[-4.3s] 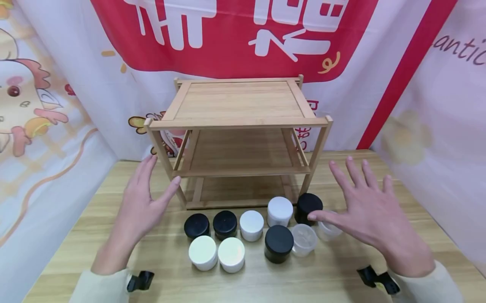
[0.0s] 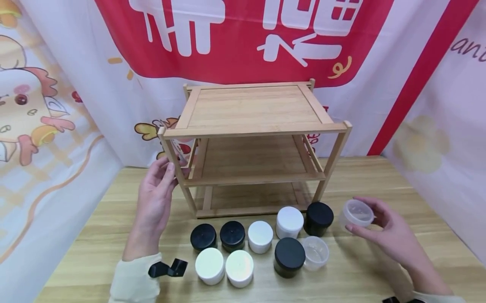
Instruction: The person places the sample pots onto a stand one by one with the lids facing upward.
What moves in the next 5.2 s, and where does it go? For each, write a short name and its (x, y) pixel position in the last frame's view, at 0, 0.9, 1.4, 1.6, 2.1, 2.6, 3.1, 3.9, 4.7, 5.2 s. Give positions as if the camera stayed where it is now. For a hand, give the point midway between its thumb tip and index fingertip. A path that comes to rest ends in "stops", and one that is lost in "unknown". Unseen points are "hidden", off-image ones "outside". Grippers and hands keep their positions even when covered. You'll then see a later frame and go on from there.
clear plastic sample pot: (356, 216) (364, 150) (311, 116) (298, 100) (266, 94) (243, 97) (228, 95) (221, 92) (212, 85) (209, 84)
right hand: (347, 212) (354, 146) (301, 111) (287, 96) (255, 88) (236, 90) (222, 89) (217, 87) (212, 81) (208, 82)

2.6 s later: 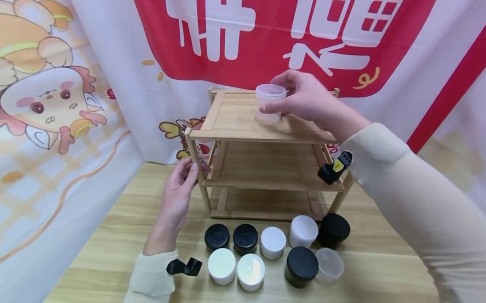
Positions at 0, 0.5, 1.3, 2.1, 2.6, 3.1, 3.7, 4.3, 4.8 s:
clear plastic sample pot: (270, 103) (255, 101) (247, 96) (238, 90) (236, 89) stops
right hand: (262, 96) (248, 94) (242, 92) (238, 86) (235, 86) (232, 85) (233, 85) (235, 83) (250, 85)

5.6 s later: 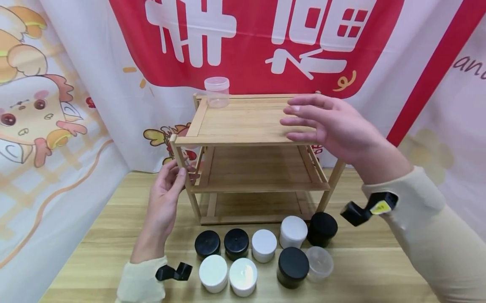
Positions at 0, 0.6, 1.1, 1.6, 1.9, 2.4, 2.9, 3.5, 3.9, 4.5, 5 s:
right hand: (286, 106) (320, 164) (324, 188) (324, 195) (325, 200) (323, 210) (320, 218) (317, 228) stops

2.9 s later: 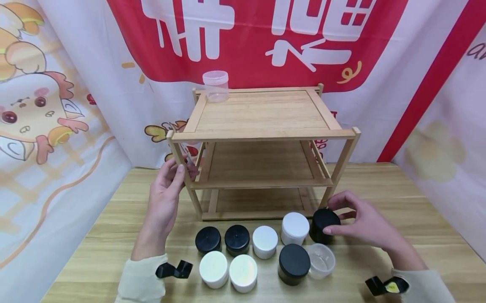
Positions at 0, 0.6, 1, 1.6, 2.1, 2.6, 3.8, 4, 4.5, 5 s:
tall black sample pot: (324, 226) (325, 226) (325, 225) (324, 225) (326, 223) (333, 216) (339, 210) stops
right hand: (322, 215) (320, 225) (319, 226) (319, 226) (321, 225) (327, 217) (334, 209) stops

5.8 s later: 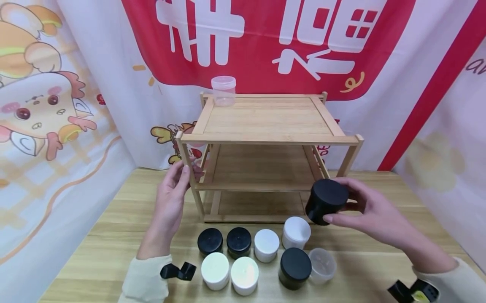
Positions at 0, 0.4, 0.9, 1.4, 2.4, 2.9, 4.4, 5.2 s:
tall black sample pot: (327, 201) (321, 192) (311, 180) (302, 165) (285, 127) (273, 119) (243, 108) (231, 102)
right hand: (320, 200) (314, 186) (306, 173) (298, 159) (283, 119) (271, 112) (239, 103) (229, 96)

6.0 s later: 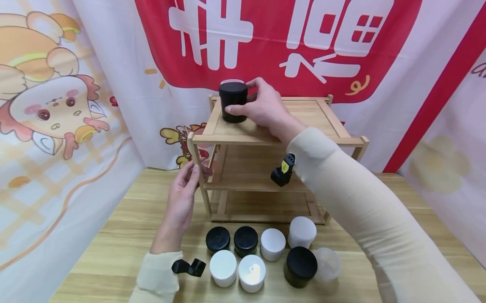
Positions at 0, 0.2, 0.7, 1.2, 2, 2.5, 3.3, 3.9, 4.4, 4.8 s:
right hand: (234, 98) (235, 100) (232, 100) (231, 101) (238, 98) (256, 109) (311, 169) (308, 207) (302, 222) (301, 226)

